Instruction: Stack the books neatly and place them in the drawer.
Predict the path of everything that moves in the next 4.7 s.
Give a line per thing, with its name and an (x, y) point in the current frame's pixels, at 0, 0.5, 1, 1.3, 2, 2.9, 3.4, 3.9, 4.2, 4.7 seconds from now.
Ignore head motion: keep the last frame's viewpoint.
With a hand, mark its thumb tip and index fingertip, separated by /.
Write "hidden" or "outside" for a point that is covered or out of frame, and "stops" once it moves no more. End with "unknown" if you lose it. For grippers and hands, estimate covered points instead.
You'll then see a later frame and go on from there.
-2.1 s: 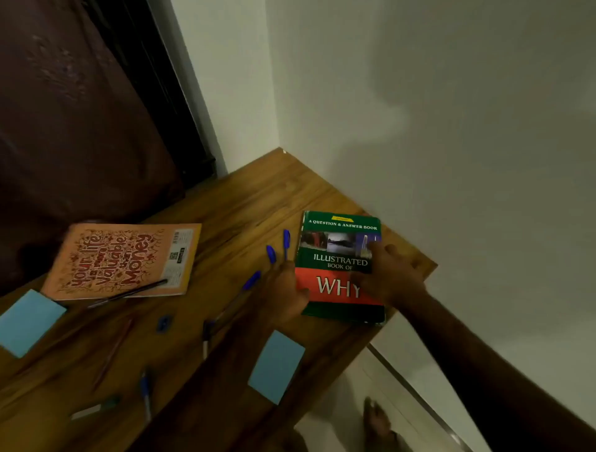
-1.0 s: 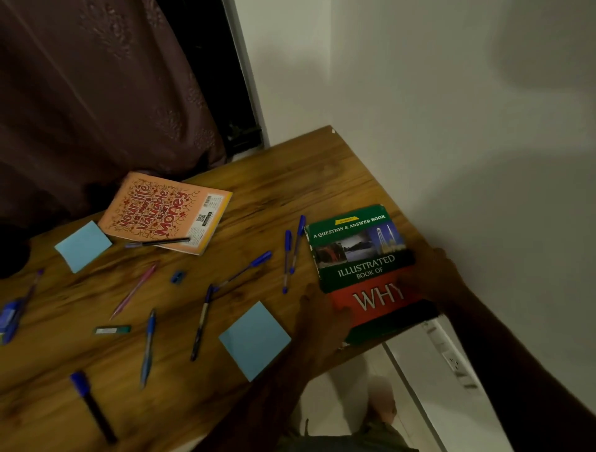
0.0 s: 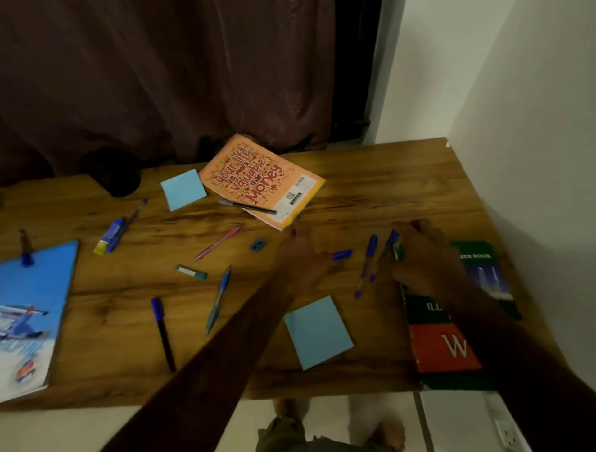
notebook with orange and sunset covers: (262, 181) (262, 181) (251, 179) (254, 181) (242, 164) (293, 174) (354, 185) (367, 198) (454, 274) (442, 310)
dark pen with translucent blue cap: (248, 206) (244, 206) (239, 210) (234, 219) stops
left hand: (330, 253)/(310, 225) (266, 225)/(254, 195) (265, 229)/(257, 205) (254, 232)/(249, 215) (262, 158)/(251, 161) (280, 200)/(286, 184) (349, 208)/(353, 184) (359, 200)/(370, 179) (435, 264)/(441, 246) (429, 300)/(415, 288)
right hand: (380, 260)/(391, 228) (308, 216)/(314, 189) (288, 204)/(301, 173) (288, 209)/(305, 171) (284, 177)/(283, 159) (319, 175)/(326, 150) unknown

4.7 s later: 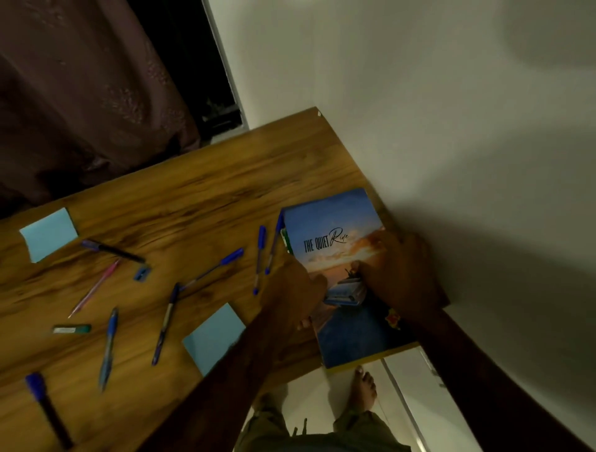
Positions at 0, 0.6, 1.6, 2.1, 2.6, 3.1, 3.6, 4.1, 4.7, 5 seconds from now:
notebook with orange and sunset covers: (346, 275) (352, 260) stops
blue and white Alpine notebook: outside outside outside outside outside outside outside (169, 237) (350, 268) (349, 269)
left hand: (319, 275)/(307, 266) (253, 264)/(227, 258) outside outside outside outside outside (72, 283)/(113, 250) (297, 291)/(305, 278) (309, 285)/(303, 270)
right hand: (355, 267)/(369, 240) (282, 266)/(282, 226) outside outside outside outside outside (169, 243)/(178, 267) (372, 256)/(382, 240) (369, 264)/(387, 247)

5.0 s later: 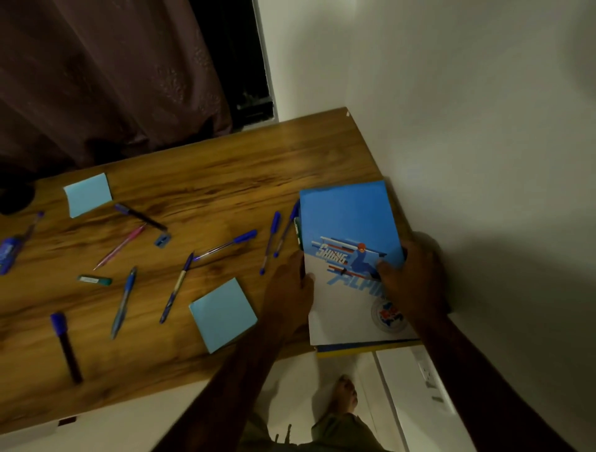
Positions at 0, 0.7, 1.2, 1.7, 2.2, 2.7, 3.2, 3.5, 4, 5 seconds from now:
green and red WHY book: (298, 231) (298, 231) (303, 240) (299, 256) (270, 270) (278, 272) (347, 268) (342, 267) (344, 270) (346, 272)
blue and white Alpine notebook: (354, 264) (362, 264) (364, 264) (364, 266) (364, 264) (366, 264) (338, 195) stops
left hand: (313, 272)/(310, 257) (315, 278)/(314, 271) (313, 277)/(317, 277) (310, 265)/(320, 262) (236, 249)/(236, 241) (236, 259)/(239, 250) (311, 246)/(311, 241) (315, 255)/(310, 242) (300, 273)/(305, 264) (236, 388)/(241, 384)
right hand: (375, 261)/(396, 248) (382, 266)/(394, 256) (383, 273)/(392, 263) (388, 272)/(394, 264) (387, 269)/(387, 256) (379, 256)/(377, 246) (390, 243)/(378, 250) (379, 264)/(384, 247) (379, 264)/(383, 254) (292, 386)/(289, 378)

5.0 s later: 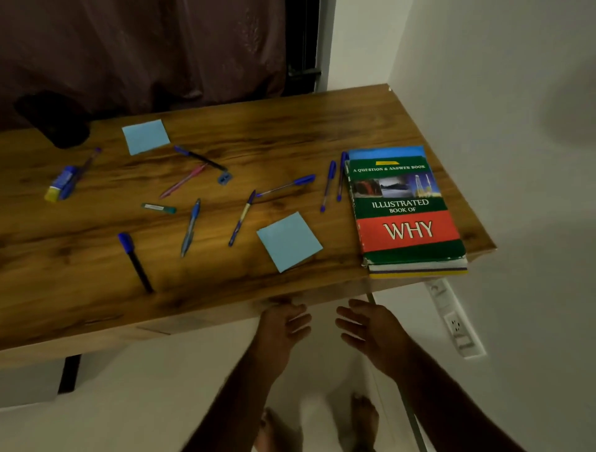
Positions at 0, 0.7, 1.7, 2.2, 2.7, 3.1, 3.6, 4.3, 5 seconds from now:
green and red WHY book: (403, 210) (403, 210) (403, 210) (403, 210) (403, 210) (403, 210) (403, 210) (410, 207) (429, 236)
notebook with orange and sunset covers: (417, 274) (417, 274) (417, 274) (417, 274) (417, 274) (417, 274) (417, 274) (421, 275) (432, 311)
blue and white Alpine notebook: (386, 152) (386, 152) (386, 152) (386, 152) (386, 152) (386, 152) (386, 152) (390, 152) (405, 175)
wooden desk drawer: (307, 298) (316, 303) (324, 345) (328, 374) (319, 373) stops
left hand: (297, 310)/(302, 307) (286, 315)/(281, 309) (282, 389)/(286, 374) outside/(298, 442) outside outside (384, 321)/(395, 313) (394, 241)/(369, 230) (406, 258)/(391, 246)
right hand: (351, 310)/(344, 306) (352, 300)/(354, 292) (380, 367)/(385, 358) (392, 441)/(388, 424) outside/(386, 451) outside (495, 316)/(486, 305) (443, 226)/(448, 221) (466, 264)/(466, 249)

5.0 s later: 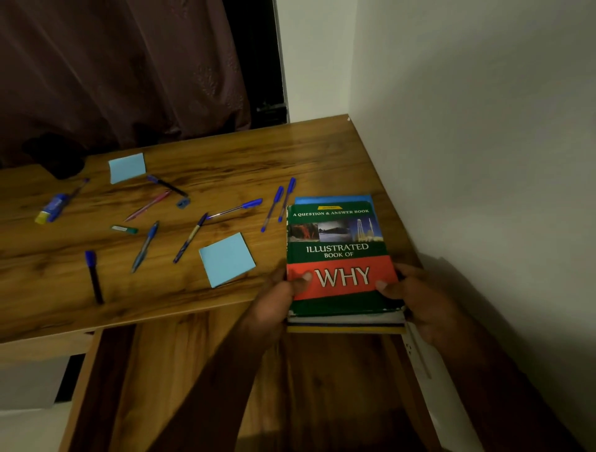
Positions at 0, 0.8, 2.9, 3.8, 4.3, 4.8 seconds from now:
green and red WHY book: (340, 255) (321, 373) (340, 349) (346, 314) stops
notebook with orange and sunset covers: (346, 329) outside hidden hidden hidden hidden
blue and white Alpine notebook: (333, 199) (307, 315) (319, 302) (304, 318) hidden hidden
wooden desk drawer: (256, 396) (256, 396) (256, 396) (250, 397) (248, 366) (258, 331)
left hand: (314, 276)/(309, 265) (276, 446)/(277, 415) (311, 409)/(301, 382) outside (243, 446)/(241, 406) (237, 384)/(237, 365)
right hand: (372, 283)/(375, 269) outside/(351, 438) (328, 430)/(329, 368) outside (298, 448)/(291, 449) (293, 363)/(287, 358)

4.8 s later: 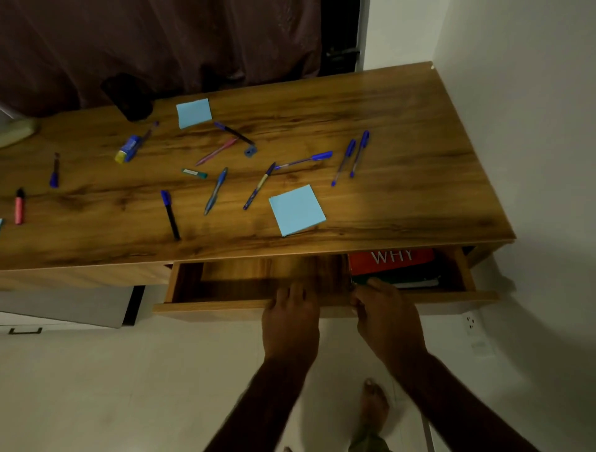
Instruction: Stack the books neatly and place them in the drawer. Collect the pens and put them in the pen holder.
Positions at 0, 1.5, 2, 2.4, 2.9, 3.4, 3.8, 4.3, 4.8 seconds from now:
black pen with blue cap: (170, 215) (170, 215) (170, 215) (170, 215) (170, 215) (170, 215) (170, 215) (173, 212) (163, 193)
left hand: (305, 328)/(306, 311) (306, 276)/(311, 255) (231, 258)/(232, 235) (133, 240)/(134, 215) (114, 215)/(114, 197) (125, 180)/(127, 170) (145, 176)/(147, 174) (150, 179)/(155, 184) (166, 176)/(176, 181)
right hand: (361, 318)/(357, 311) (353, 256)/(347, 245) (275, 253)/(274, 228) (171, 229)/(171, 207) (139, 196)/(138, 182) (153, 165)/(152, 150) (181, 163)/(184, 154) (156, 193)/(163, 186) (185, 161)/(191, 150)

